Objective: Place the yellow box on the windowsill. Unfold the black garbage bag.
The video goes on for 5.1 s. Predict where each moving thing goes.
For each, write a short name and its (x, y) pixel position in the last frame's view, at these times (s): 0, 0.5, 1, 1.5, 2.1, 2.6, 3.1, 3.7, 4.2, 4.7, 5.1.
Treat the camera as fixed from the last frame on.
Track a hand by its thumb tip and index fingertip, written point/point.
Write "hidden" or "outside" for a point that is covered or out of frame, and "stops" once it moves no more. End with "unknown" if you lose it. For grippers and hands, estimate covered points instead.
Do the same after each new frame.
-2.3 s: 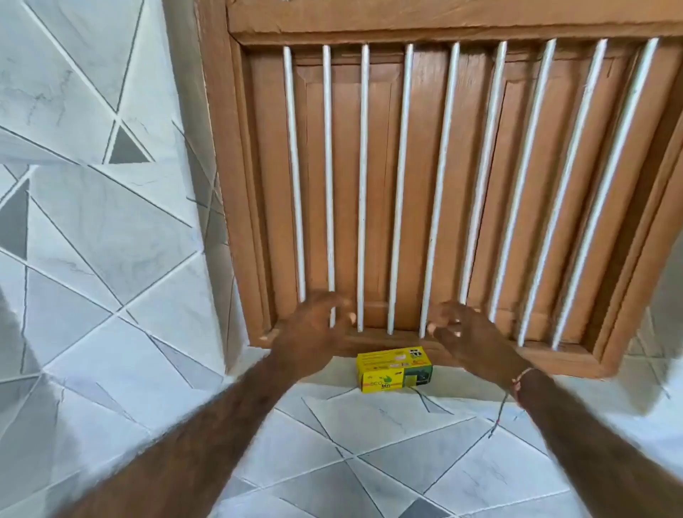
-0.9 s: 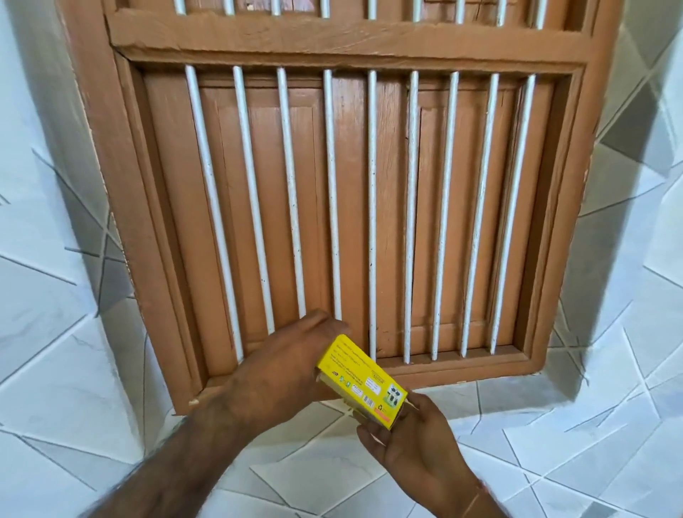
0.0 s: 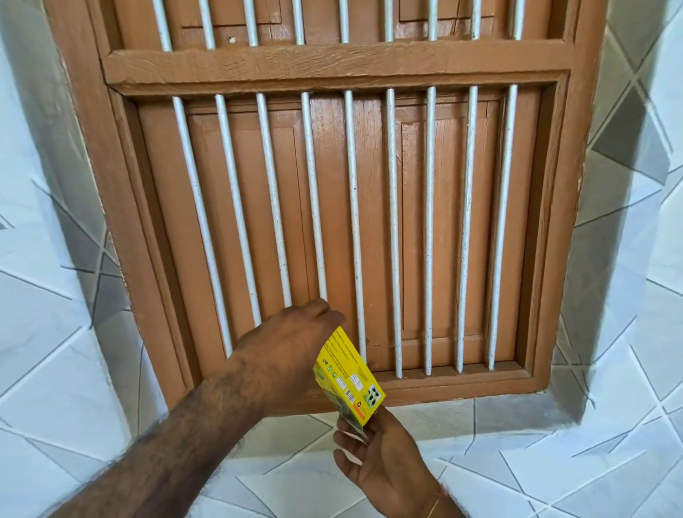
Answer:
yellow cardboard box: (349, 378) (354, 377) (317, 344) (314, 414) stops
black garbage bag: hidden hidden (388, 389) (409, 426) (337, 483) outside outside outside outside outside outside
left hand: (324, 353)/(349, 322) (316, 345)/(364, 311) (276, 348)/(301, 312) (286, 445)/(291, 407) (313, 461)/(317, 460) outside outside outside outside outside outside
right hand: (369, 399)/(341, 412) (375, 387)/(331, 400) (399, 385)/(381, 389) (417, 403)/(407, 408) (337, 449)/(330, 446) outside/(339, 516) outside outside outside outside outside

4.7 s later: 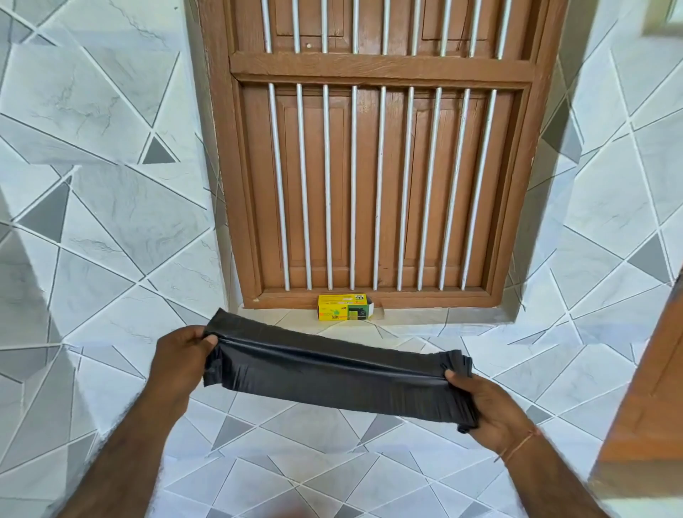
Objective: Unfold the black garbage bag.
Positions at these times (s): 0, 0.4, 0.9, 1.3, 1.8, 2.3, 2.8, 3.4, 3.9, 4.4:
black garbage bag: (338, 373) (343, 394) (324, 431) (354, 440) (339, 441) (291, 421) (313, 434) (328, 436) (311, 439) (298, 423)
left hand: (214, 339)/(222, 337) (228, 339)/(226, 340) (348, 395)/(334, 390) (262, 374)/(267, 379) (297, 405)/(310, 406) (249, 368)/(258, 355) (297, 403)/(297, 389) (278, 422)/(284, 411) (275, 423)/(284, 411) (249, 387)/(242, 403)
right hand: (443, 376)/(436, 373) (461, 390)/(462, 399) (331, 370)/(322, 377) (380, 395)/(372, 401) (372, 410)/(377, 417) (365, 403)/(369, 403) (326, 375)/(325, 372) (333, 388)/(355, 395) (353, 384)/(340, 383) (377, 420)/(365, 413)

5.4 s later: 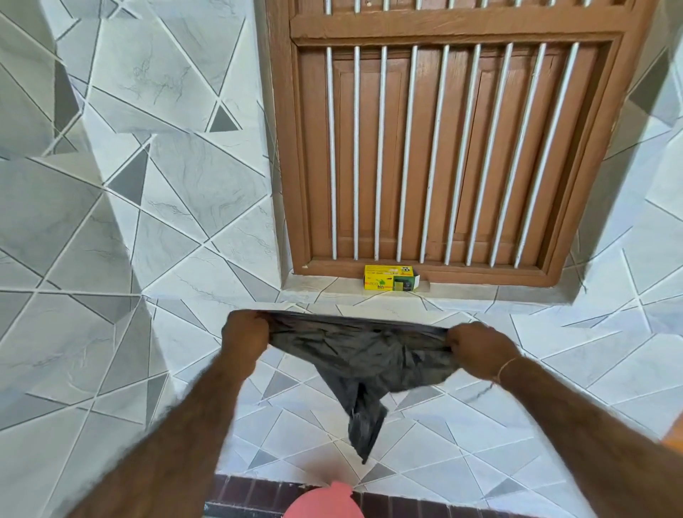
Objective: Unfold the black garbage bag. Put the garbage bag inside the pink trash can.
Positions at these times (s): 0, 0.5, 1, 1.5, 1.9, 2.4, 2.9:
black garbage bag: (360, 360) (365, 377) (369, 219) (367, 422) (374, 355) (378, 508) (390, 515)
left hand: (265, 323)/(267, 316) (251, 354)/(257, 350) (232, 233)/(225, 221) (273, 414)/(271, 406) (253, 354)/(257, 335) (271, 480)/(262, 472) outside/(296, 499)
right hand: (451, 345)/(450, 346) (467, 366)/(451, 352) (504, 212)/(503, 210) (462, 383)/(473, 391) (500, 340)/(496, 321) (481, 448)/(487, 454) outside/(488, 498)

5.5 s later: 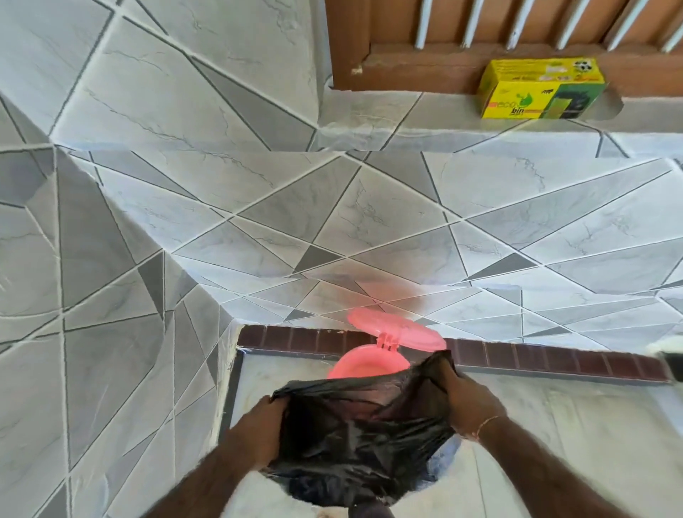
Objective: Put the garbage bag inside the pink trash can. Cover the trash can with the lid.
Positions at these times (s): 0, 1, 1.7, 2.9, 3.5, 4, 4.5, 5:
black garbage bag: (361, 438) (378, 384) (371, 411) (375, 381) (373, 390) (374, 394) (373, 387) (372, 377)
left hand: (283, 434)/(291, 404) (365, 408)/(364, 382) (313, 416)/(312, 402) (346, 339)/(352, 335) (327, 370)/(338, 361) (326, 380)/(333, 376) (323, 362)/(323, 364) (330, 369)/(330, 367)
right hand: (442, 400)/(435, 354) (388, 407)/(398, 376) (459, 462)/(441, 429) (419, 368)/(419, 350) (440, 409)/(432, 396) (433, 442)/(426, 426) (435, 404)/(432, 399) (393, 398)/(390, 400)

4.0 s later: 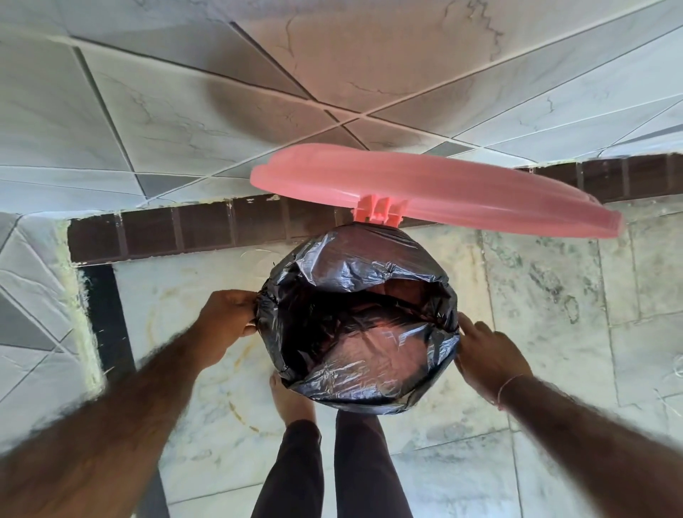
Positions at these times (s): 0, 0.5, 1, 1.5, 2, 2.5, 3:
black garbage bag: (359, 318) (358, 318) (361, 332) (364, 367) hidden hidden hidden
pink trash can lid: (435, 190) (435, 190) (435, 190) (431, 213) (374, 339) (367, 325) (362, 331)
left hand: (259, 316)/(270, 308) (236, 296)/(240, 294) (250, 323)/(251, 316) (264, 144)/(269, 182) (263, 306)/(272, 288) (292, 320)/(281, 294) (322, 364)/(326, 300)
right hand: (466, 364)/(451, 339) (487, 329)/(478, 315) (412, 352)/(401, 348) (616, 197)/(570, 225) (486, 308)/(480, 310) (442, 337)/(441, 302) (405, 358)/(392, 290)

